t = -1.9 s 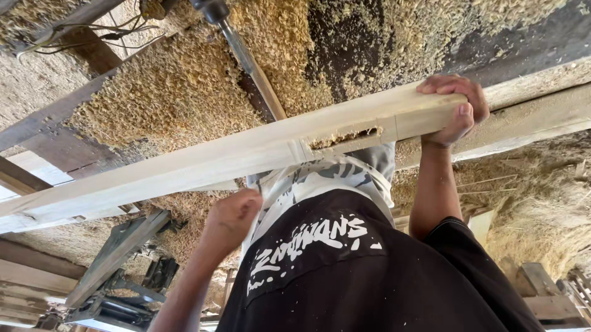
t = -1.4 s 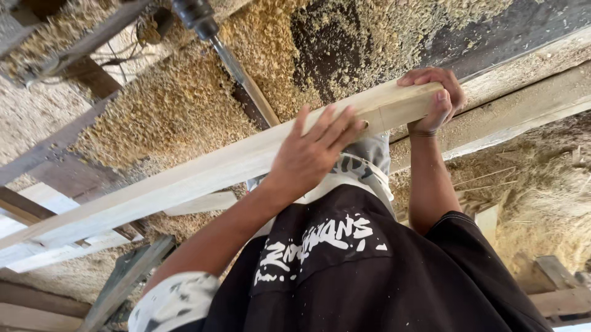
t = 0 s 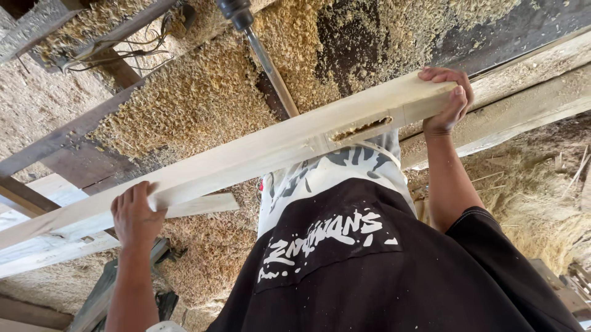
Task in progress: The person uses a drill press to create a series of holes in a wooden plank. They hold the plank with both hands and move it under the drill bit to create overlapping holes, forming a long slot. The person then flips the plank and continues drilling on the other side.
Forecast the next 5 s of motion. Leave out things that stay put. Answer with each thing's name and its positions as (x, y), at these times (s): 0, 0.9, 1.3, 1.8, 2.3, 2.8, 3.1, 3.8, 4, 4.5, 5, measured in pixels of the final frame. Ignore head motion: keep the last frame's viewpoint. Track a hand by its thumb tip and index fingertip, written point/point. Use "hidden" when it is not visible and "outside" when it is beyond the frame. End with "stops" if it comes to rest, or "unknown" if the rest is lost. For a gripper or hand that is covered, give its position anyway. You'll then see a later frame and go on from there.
long pale wooden plank: (231, 163) (217, 169) (212, 160) (221, 192) (280, 205) (312, 140) (303, 135) (310, 128) (310, 128) (283, 143) (332, 133)
left hand: (167, 208)/(148, 182) (281, 165)/(280, 160) (221, 184)/(204, 165) (175, 243)/(178, 236) outside/(186, 301) (262, 170)/(273, 151) (288, 152)/(302, 135) (258, 193)/(265, 191) (193, 208)/(214, 197) (162, 229)/(176, 220) (254, 185)/(271, 172)
right hand: (459, 87)/(438, 82) (354, 166)/(367, 137) (286, 164)/(275, 140) (273, 175)/(258, 155) (306, 158)/(291, 158) (459, 66)/(480, 47) (507, 41)/(547, 22) (516, 53)/(521, 79) (491, 77)/(466, 93) (463, 50)/(461, 65) (485, 28)/(483, 36)

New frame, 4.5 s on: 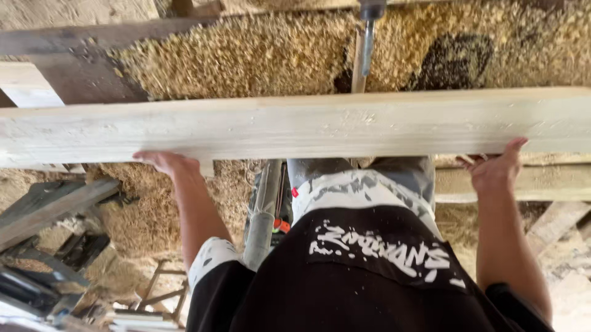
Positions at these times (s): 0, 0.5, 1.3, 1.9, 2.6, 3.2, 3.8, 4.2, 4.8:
long pale wooden plank: (305, 126) (353, 140) (345, 143) (401, 145) (414, 141) (419, 142) (433, 144) (442, 142) (446, 144)
left hand: (130, 159)/(145, 152) (266, 158)/(282, 151) (143, 114)/(144, 121) (259, 124)/(249, 128) (263, 106)/(259, 102) (266, 106)/(264, 102) stops
right hand: (534, 136)/(510, 144) (567, 128)/(557, 133) (436, 110)/(446, 128) (529, 104)/(529, 126) (476, 95)/(492, 116) outside outside outside outside

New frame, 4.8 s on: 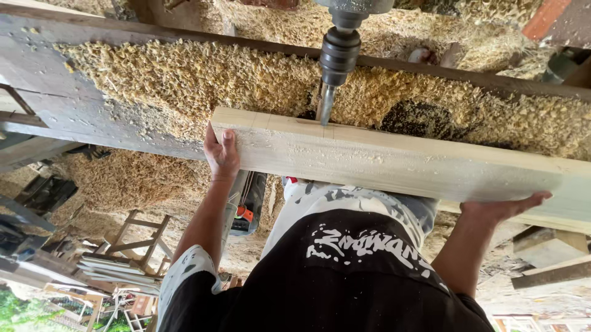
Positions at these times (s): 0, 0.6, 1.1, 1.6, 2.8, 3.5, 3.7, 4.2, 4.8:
long pale wooden plank: (402, 163) (385, 157) (378, 156) (376, 156) (382, 157) (386, 156) (386, 154) stops
left hand: (227, 131)/(226, 118) (228, 128)/(228, 116) (227, 123)/(228, 114) (228, 131)/(230, 119) (238, 126)/(242, 118) (238, 124)/(241, 119) (238, 124)/(240, 118) (236, 121)/(239, 115) (232, 107)/(232, 99)
right hand: (557, 197)/(545, 166) (551, 199)/(537, 156) (547, 202)/(541, 165) (510, 194)/(496, 179) (457, 176)/(442, 167) (464, 173)/(447, 169) (465, 172)/(447, 167) (468, 173)/(448, 168) (544, 219)/(535, 207)

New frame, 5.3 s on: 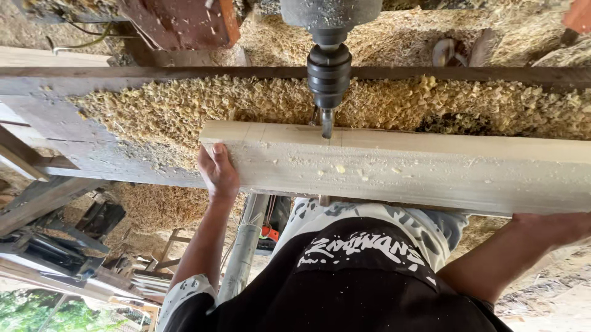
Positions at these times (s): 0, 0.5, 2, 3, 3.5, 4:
long pale wooden plank: (397, 168) (397, 171) (388, 163) (390, 145) (376, 157) (376, 177)
left hand: (215, 148)/(223, 148) (212, 151)/(220, 152) (201, 136)/(215, 140) (207, 119)/(217, 113) (210, 147)/(217, 129) (226, 171)/(235, 155)
right hand: outside outside outside/(572, 154) outside outside/(578, 148) outside/(574, 151)

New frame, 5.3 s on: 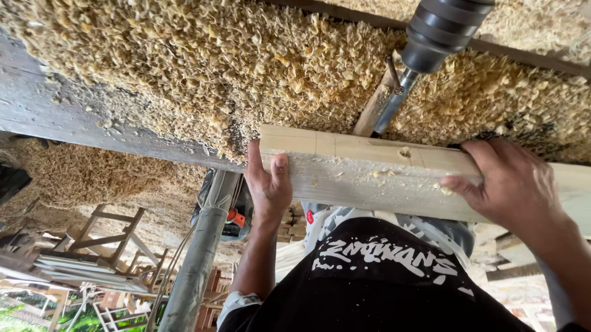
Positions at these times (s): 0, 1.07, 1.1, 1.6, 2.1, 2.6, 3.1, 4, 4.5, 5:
long pale wooden plank: (420, 180) (429, 171) (429, 172) (432, 171) (434, 169) (437, 169) (447, 167) (461, 162) (471, 159) (475, 152)
left hand: (279, 159)/(275, 143) (297, 151)/(289, 131) (297, 152)/(289, 131) (301, 149)/(294, 129) (307, 142)/(298, 126) (311, 143)/(302, 128) (321, 140)/(309, 123) (331, 132)/(319, 120) (333, 124)/(321, 117) (343, 104)/(327, 97)
right hand: (446, 183)/(470, 151) (476, 186)/(503, 146) (477, 187)/(503, 147) (477, 187)/(505, 158) (477, 185)/(499, 150) (481, 182)/(506, 155) (485, 179)/(505, 145) (501, 174)/(513, 153) (508, 166)/(530, 152) (513, 161)/(531, 140)

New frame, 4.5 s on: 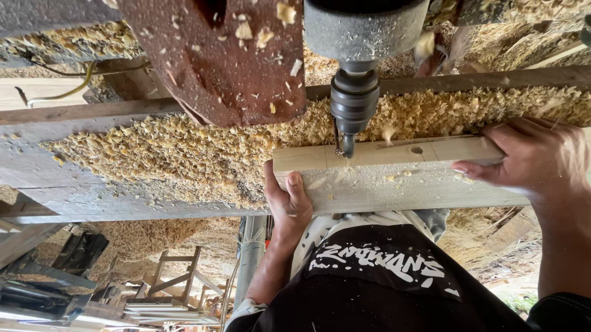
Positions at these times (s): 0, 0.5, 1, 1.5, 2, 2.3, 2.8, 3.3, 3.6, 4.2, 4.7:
long pale wooden plank: (423, 173) (425, 166) (432, 157) (419, 159) (415, 179) (407, 183) (411, 179) (410, 179) (410, 178) (419, 168) (422, 166)
left hand: (292, 173)/(291, 162) (292, 160)/(289, 149) (292, 150)/(289, 139) (288, 152)/(285, 137) (279, 177)/(262, 158) (275, 185)/(276, 169) (272, 184)/(276, 165) (270, 184)/(276, 167) (270, 183)/(276, 167) (275, 172)/(277, 159) (277, 167)/(280, 155)
right hand: (468, 169)/(493, 150) (476, 162)/(494, 137) (480, 149)/(507, 131) (476, 138)/(497, 127) (441, 161)/(480, 144) (436, 175)/(474, 152) (440, 178)/(481, 160) (438, 177)/(479, 160) (439, 177)/(479, 158) (448, 168)/(485, 143) (449, 160)/(488, 138)

